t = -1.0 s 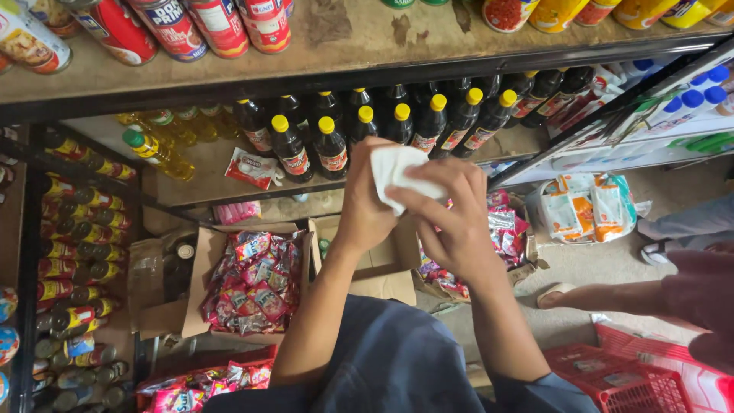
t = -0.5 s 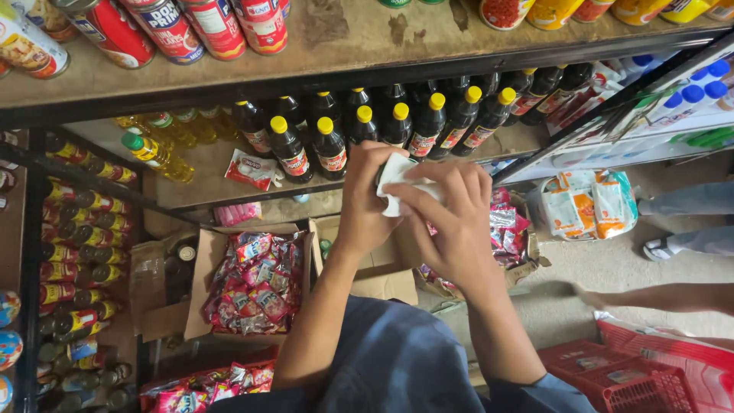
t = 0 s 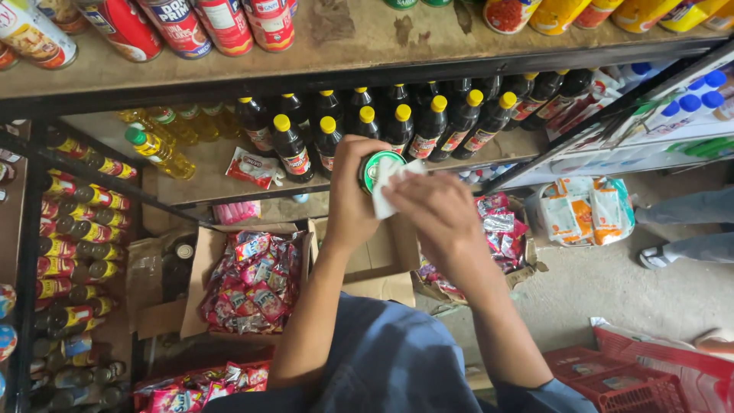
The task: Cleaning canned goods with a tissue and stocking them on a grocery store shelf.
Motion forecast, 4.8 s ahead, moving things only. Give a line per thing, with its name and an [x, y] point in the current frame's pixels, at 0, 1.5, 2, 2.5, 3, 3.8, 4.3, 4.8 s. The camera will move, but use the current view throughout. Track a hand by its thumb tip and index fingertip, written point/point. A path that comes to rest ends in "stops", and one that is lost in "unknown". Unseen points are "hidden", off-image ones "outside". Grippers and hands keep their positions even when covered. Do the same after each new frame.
small green tin can: [381, 172] [381, 185] [389, 181] [397, 182] [406, 188] [396, 181] [400, 177] [378, 170]
white tissue: [395, 185] [394, 180] [401, 184] [409, 190] [417, 173] [417, 191] [371, 197] [392, 168]
left hand: [401, 179]/[387, 149] [406, 183]/[396, 163] [408, 186]/[397, 156] [418, 188]/[406, 159] [431, 187]/[416, 164] [420, 185]/[403, 155] [416, 195]/[404, 158] [359, 145]/[404, 152]
right hand: [410, 209]/[386, 197] [401, 202]/[376, 196] [413, 205]/[392, 204] [424, 204]/[401, 204] [426, 188]/[405, 182] [432, 210]/[412, 207] [395, 215]/[372, 219] [398, 188]/[394, 177]

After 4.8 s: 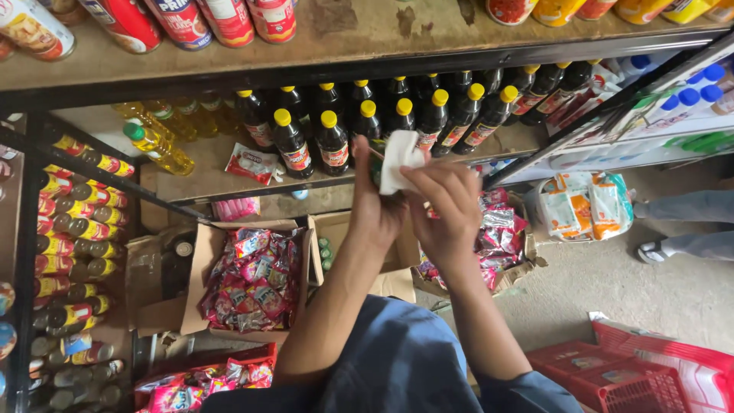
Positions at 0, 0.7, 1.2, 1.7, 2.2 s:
white tissue: [400, 161] [402, 168] [403, 174] [393, 164] [390, 186]
left hand: [365, 138]/[410, 146] [370, 133]/[405, 144] [361, 131]/[391, 143] [363, 135]/[402, 147] [356, 132]/[391, 145]
right hand: [407, 181]/[403, 170] [413, 169]/[401, 172] [412, 171]/[404, 181] [403, 172]/[387, 172] [401, 195]/[387, 193]

